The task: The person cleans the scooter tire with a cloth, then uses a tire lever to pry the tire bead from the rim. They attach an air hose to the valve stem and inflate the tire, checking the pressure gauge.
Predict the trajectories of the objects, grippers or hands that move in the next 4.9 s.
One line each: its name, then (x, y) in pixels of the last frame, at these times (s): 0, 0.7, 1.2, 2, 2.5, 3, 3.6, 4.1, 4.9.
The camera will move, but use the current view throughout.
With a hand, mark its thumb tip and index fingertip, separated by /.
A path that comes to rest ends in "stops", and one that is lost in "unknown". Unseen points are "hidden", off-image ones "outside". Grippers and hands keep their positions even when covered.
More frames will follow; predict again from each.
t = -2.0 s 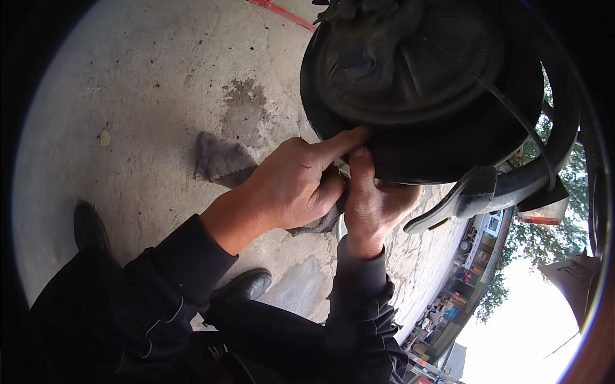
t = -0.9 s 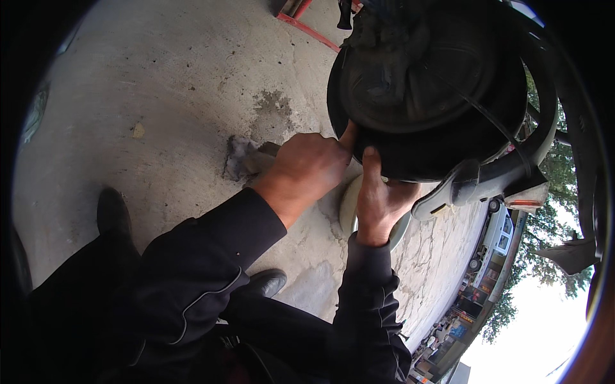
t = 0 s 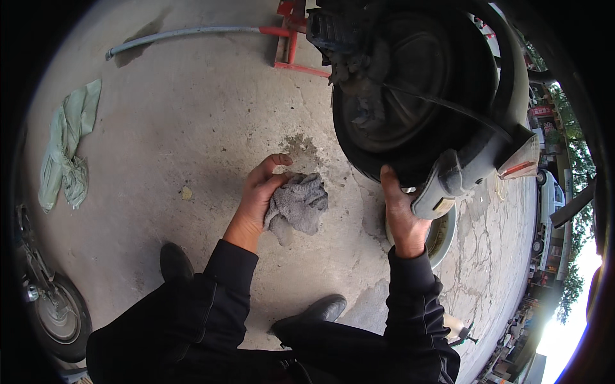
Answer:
gray cloth rag: (297, 204) (281, 162) (251, 176) (227, 173) stops
scooter wheel with black tire: (411, 88) (406, 82) (411, 95) (412, 99) (412, 97) (415, 98) (409, 107) (412, 110) (408, 97)
left hand: (285, 173)/(287, 164) (273, 118)/(257, 112) (238, 131)/(232, 129) (336, 117)/(356, 137) (350, 147)/(377, 150) (345, 131)/(372, 130) (340, 136)/(372, 138) (383, 182)/(401, 149) (382, 196)/(393, 154)
right hand: (383, 169)/(411, 154) (390, 168)/(434, 143) (407, 166)/(441, 146) (393, 168)/(422, 145) (367, 173)/(416, 160) (387, 172)/(405, 163) (396, 171)/(412, 161) (396, 172)/(408, 158) (396, 174)/(405, 161)

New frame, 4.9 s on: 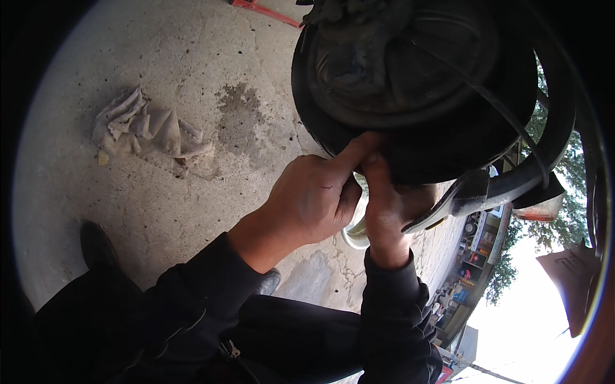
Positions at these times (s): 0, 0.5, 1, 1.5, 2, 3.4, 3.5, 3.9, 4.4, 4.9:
scooter wheel with black tire: (409, 67) (409, 65) (405, 56) (408, 58) (407, 59) (419, 86) (419, 87) (410, 80) (408, 69) (407, 68)
left hand: (344, 179)/(369, 129) (331, 171)/(340, 120) (252, 130)/(243, 95) (255, 141)/(242, 92) (293, 140)/(309, 105) (343, 189)/(385, 140) (348, 182)/(387, 131) (342, 173)/(385, 126) (328, 175)/(344, 131) (305, 160)/(308, 120)
right hand: (368, 156)/(382, 141) (366, 154)/(390, 135) (382, 151)/(429, 134) (373, 156)/(444, 136) (348, 168)/(378, 153) (357, 150)/(368, 144) (354, 152)/(367, 143) (366, 159)/(379, 147) (375, 147)/(401, 138) (379, 148)/(411, 134)

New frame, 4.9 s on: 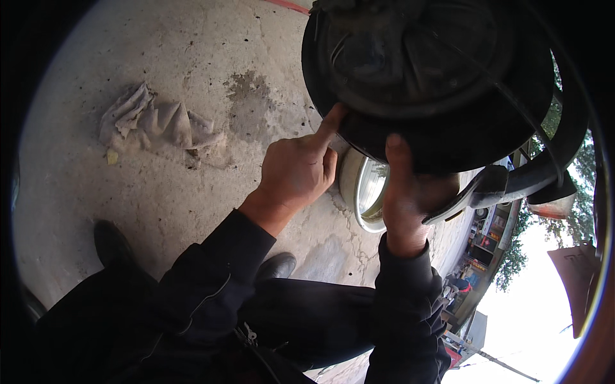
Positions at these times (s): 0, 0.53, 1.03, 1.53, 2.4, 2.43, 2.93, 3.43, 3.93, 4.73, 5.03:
scooter wheel with black tire: (421, 56) (421, 58) (422, 54) (425, 54) (421, 81) (422, 80) (423, 83) (420, 84) (422, 99) (419, 81) (421, 81)
left hand: (319, 146)/(321, 107) (250, 97)/(235, 68) (314, 67)/(327, 76) (296, 83)/(319, 109) (339, 107)/(357, 129) (333, 111)/(348, 132) (352, 162)/(373, 117) (314, 133)/(322, 88) (251, 104)/(245, 83) (311, 86)/(327, 98) (328, 120)/(341, 145)
right hand: (395, 136)/(426, 122) (392, 138)/(446, 127) (353, 157)/(397, 138) (355, 153)/(394, 140) (391, 138)/(428, 116) (387, 138)/(420, 116) (375, 161)/(398, 128) (372, 144)/(384, 121) (419, 138)/(510, 120) (364, 167)/(388, 142) (360, 171)/(389, 145)

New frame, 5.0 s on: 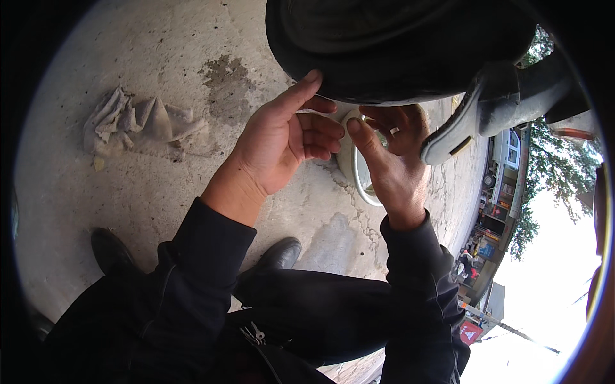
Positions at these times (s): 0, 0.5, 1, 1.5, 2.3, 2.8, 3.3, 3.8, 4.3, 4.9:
scooter wheel with black tire: (394, 21) (396, 12) (389, 32) (387, 29) (389, 28) (390, 7) (392, 5) (398, 25) stops
left hand: (300, 78)/(319, 103) (278, 86)/(276, 69) (324, 121)/(337, 72) (316, 115)/(325, 60) (243, 90)/(227, 66) (285, 54)/(288, 54) (270, 75)/(296, 77) (280, 93)/(297, 68) (336, 123)/(356, 59) (285, 105)/(301, 61)
right hand: (344, 127)/(375, 97) (334, 76)/(360, 62) (359, 88)/(385, 67) (372, 78)/(435, 42) (380, 70)/(442, 28) (336, 96)/(370, 85) (327, 94)/(360, 74) (349, 82)/(370, 69) (330, 112)/(346, 72) (348, 101)/(359, 74)

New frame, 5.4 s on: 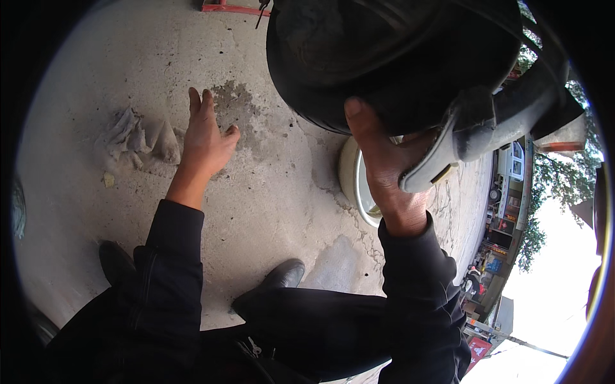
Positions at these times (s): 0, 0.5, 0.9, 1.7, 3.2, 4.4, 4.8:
scooter wheel with black tire: (386, 34) (343, 8) outside (352, 1) outside outside (380, 26)
left hand: (233, 121)/(212, 91) (312, 135)/(296, 71) (312, 122)/(293, 65) (311, 107)/(307, 56) (304, 105)/(291, 61) (309, 105)/(289, 64) (370, 100)/(350, 26)
right hand: (342, 113)/(371, 83) (326, 156)/(337, 141) (316, 133)/(330, 127) (277, 139)/(307, 105) (285, 149)/(288, 81) (296, 155)/(294, 86) (270, 128)/(281, 70)

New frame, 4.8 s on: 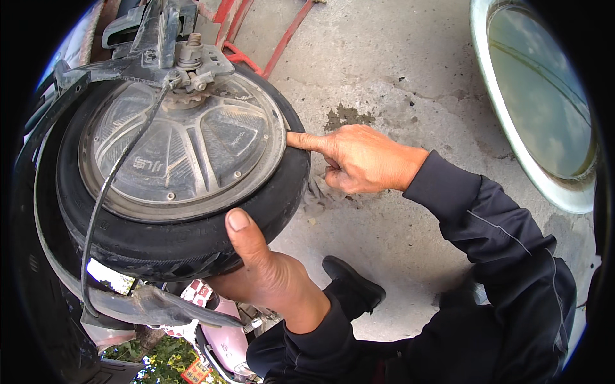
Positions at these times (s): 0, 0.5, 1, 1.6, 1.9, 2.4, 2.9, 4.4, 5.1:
left hand: (237, 216)/(187, 216) (259, 203)/(211, 197) (291, 199)/(231, 192) (276, 195)/(242, 188) (294, 195)/(241, 185) (256, 210)/(210, 203) (297, 182)/(254, 177) (254, 206)/(205, 204) (285, 210)/(224, 204)
right hand: (338, 173)/(288, 135) (338, 223)/(279, 173) (338, 187)/(283, 144) (334, 228)/(277, 173) (339, 172)/(287, 128) (332, 205)/(282, 155) (340, 188)/(281, 145) (337, 199)/(286, 150) (342, 206)/(286, 161)

